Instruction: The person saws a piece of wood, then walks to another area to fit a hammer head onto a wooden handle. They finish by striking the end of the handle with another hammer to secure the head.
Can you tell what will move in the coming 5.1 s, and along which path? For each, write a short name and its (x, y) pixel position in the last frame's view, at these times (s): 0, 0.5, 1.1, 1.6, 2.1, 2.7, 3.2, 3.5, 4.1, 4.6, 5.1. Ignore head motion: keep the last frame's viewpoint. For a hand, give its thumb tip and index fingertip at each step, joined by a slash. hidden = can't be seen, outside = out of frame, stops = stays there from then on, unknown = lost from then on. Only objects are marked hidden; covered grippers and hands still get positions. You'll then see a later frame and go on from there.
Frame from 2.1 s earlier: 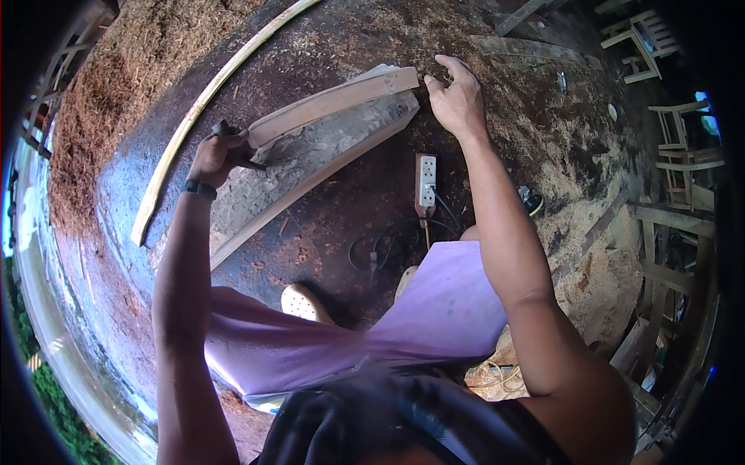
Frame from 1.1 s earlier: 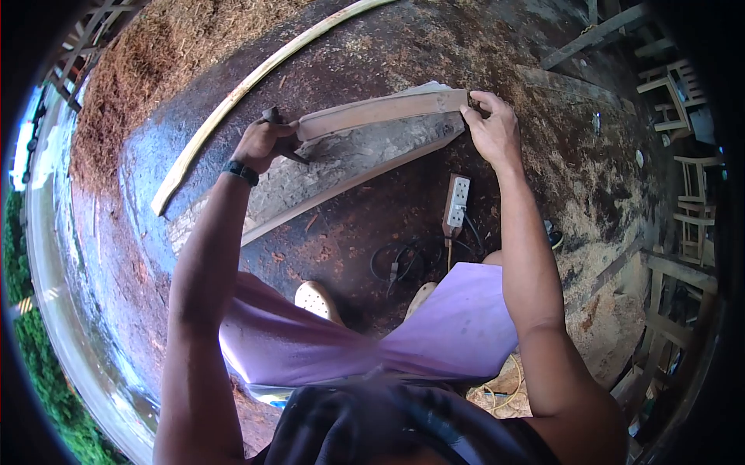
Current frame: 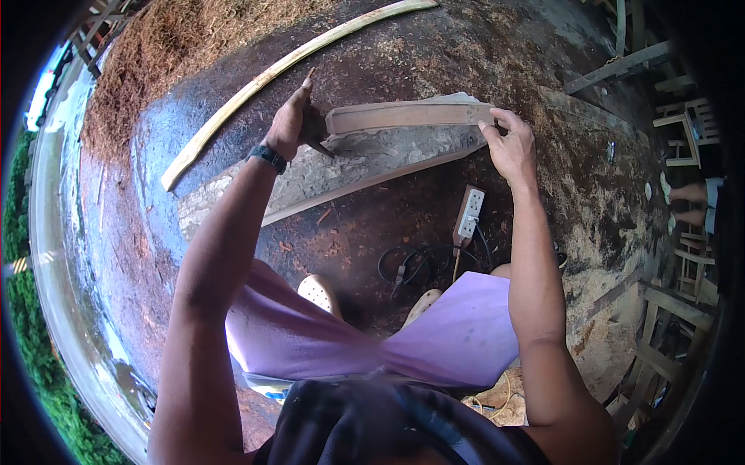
claw hammer with thick wooden handle: (398, 115) (398, 115) (399, 114) (404, 120) (406, 118) (408, 117) (407, 118) (404, 119) (408, 114) (409, 157) (409, 180)
left hand: (305, 78)/(315, 105) (328, 102)/(327, 112) (330, 103)/(327, 112) (336, 120)/(335, 133) (337, 119)/(335, 132) (338, 117)/(333, 131) (337, 115)/(336, 129) (313, 95)/(322, 120) (333, 100)/(335, 109) (358, 94)/(359, 91) (348, 59)/(371, 80)
right hand: (484, 121)/(494, 109) (482, 122)/(491, 109) (477, 120)/(488, 107) (478, 121)/(488, 109) (479, 122)/(490, 109) (473, 122)/(484, 108) (453, 162)/(456, 140) (451, 163)/(455, 141) (457, 135)/(466, 105) (420, 173)/(428, 103) (385, 190)/(396, 156)

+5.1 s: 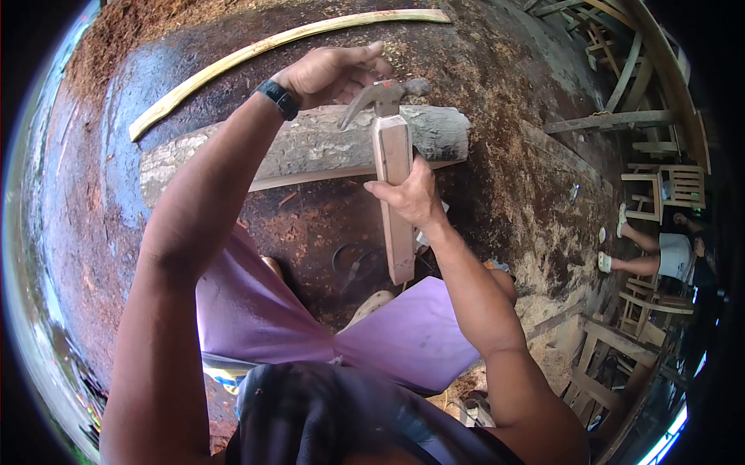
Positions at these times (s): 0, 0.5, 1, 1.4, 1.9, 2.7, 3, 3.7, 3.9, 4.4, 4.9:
claw hammer with thick wooden handle: (396, 177) (400, 172) (405, 167) (407, 166) (404, 168) (411, 147) (454, 223) hidden hidden hidden hidden
left hand: (377, 46)/(387, 73) (374, 42)/(387, 71) (381, 47)/(392, 77) (382, 48)/(391, 77) (377, 49)/(387, 78) (395, 79)/(409, 93) (374, 88)/(403, 131) unknown

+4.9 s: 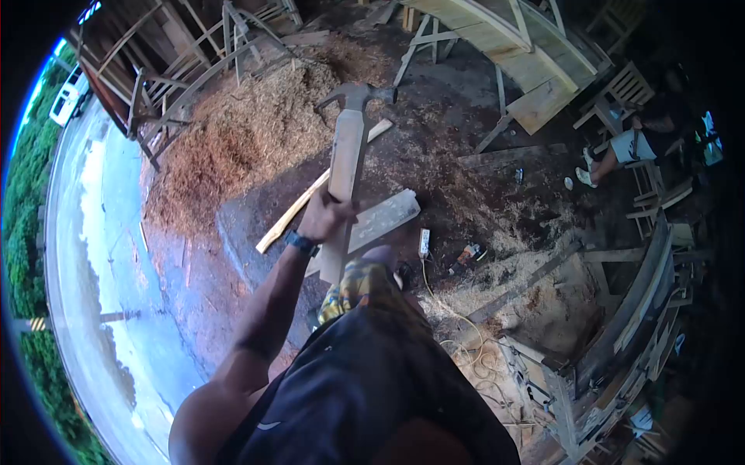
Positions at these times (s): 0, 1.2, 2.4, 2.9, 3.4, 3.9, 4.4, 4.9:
claw hammer with thick wooden handle: (345, 174) (299, 13) outside outside outside outside outside outside
left hand: (358, 205)/(355, 188) (296, 20)/(286, 12) outside outside outside outside outside outside
right hand: (448, 354)/(445, 354) (438, 118)/(440, 123) (397, 2)/(399, 6) outside outside outside outside outside

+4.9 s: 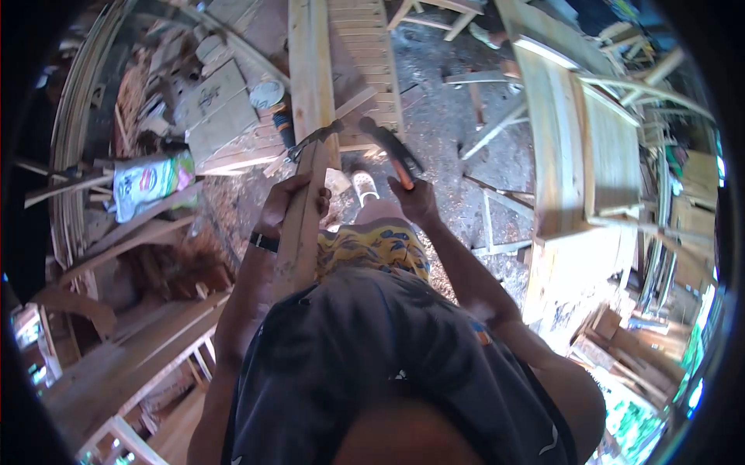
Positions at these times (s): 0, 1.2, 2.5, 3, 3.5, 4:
claw hammer with thick wooden handle: (305, 207) (410, 300) (461, 308) (454, 295) (475, 306) (489, 337)
claw hammer with orange and black handle: (399, 169) (455, 312) (478, 323) (484, 325) (475, 328) (483, 320)
left hand: (308, 170)/(322, 177) (443, 281)/(438, 285) (458, 319)/(474, 305) (451, 302)/(465, 291) (478, 311)/(480, 302) (497, 329)/(495, 335)
right hand: (390, 179)/(399, 187) (454, 318)/(451, 322) (481, 328)/(475, 331) (486, 329)/(481, 331) (477, 333)/(472, 335) (478, 328)/(477, 331)

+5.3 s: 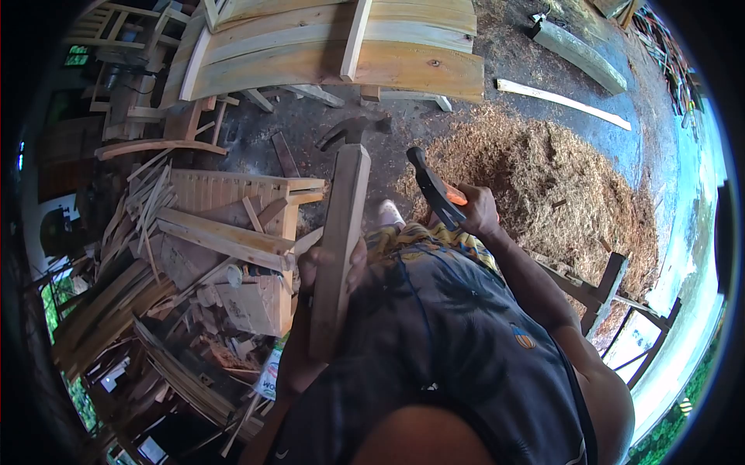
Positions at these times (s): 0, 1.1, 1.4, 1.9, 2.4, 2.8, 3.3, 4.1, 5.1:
claw hammer with thick wooden handle: (342, 227) (349, 217) (345, 229) (350, 231) (358, 246) (354, 241) (369, 216) (386, 254) (401, 241)
claw hammer with orange and black handle: (452, 195) (433, 195) (408, 195) (420, 193) (434, 216) (453, 202) (469, 193) (445, 231) (472, 210)
left hand: (327, 251)/(363, 229) (354, 253)/(355, 216) (353, 244)/(342, 220) (358, 248)/(344, 228) (368, 256)/(349, 238) (366, 259)/(345, 227) (377, 239)/(356, 216) (395, 266)/(366, 249) (404, 246)/(384, 241)
right hand: (448, 197)/(458, 198) (439, 193)/(450, 189) (415, 196)/(428, 194) (427, 203)/(439, 204) (430, 211)/(441, 214) (451, 205)/(460, 207) (463, 198)/(475, 204) (444, 230)/(453, 226) (475, 214)/(479, 219)

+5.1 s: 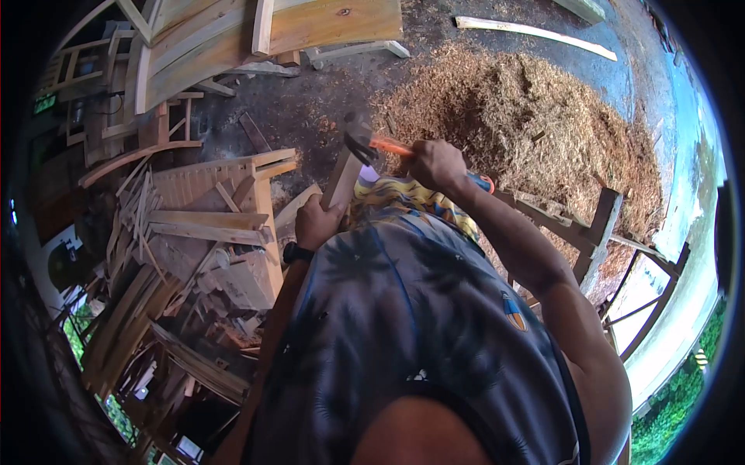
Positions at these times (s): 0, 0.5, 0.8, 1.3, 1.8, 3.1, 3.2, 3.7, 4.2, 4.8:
claw hammer with thick wooden handle: (338, 198) (323, 194) (325, 196) (315, 192) (288, 187) (291, 225) (287, 228) (284, 221) (291, 213) (302, 218)
claw hammer with orange and black handle: (406, 152) (384, 173) (390, 143) (382, 158) (370, 156) (373, 162) (368, 177) (403, 147) (396, 162) (374, 148)
left hand: (340, 202)/(322, 200) (332, 181)/(343, 170) (331, 187)/(345, 184) (318, 186)/(336, 184) (271, 183)/(312, 178) (288, 217)/(299, 204) (287, 219)/(299, 207) (258, 241)/(296, 233) (265, 252)/(311, 241) (300, 220)/(319, 223)
right hand: (408, 156)/(418, 161) (392, 170)/(400, 166) (395, 147)/(403, 150) (392, 148)/(396, 147) (372, 154)/(385, 152) (378, 171)/(387, 170) (375, 182)/(383, 180) (402, 154)/(410, 152) (383, 163)/(395, 158) (378, 166)/(384, 156)

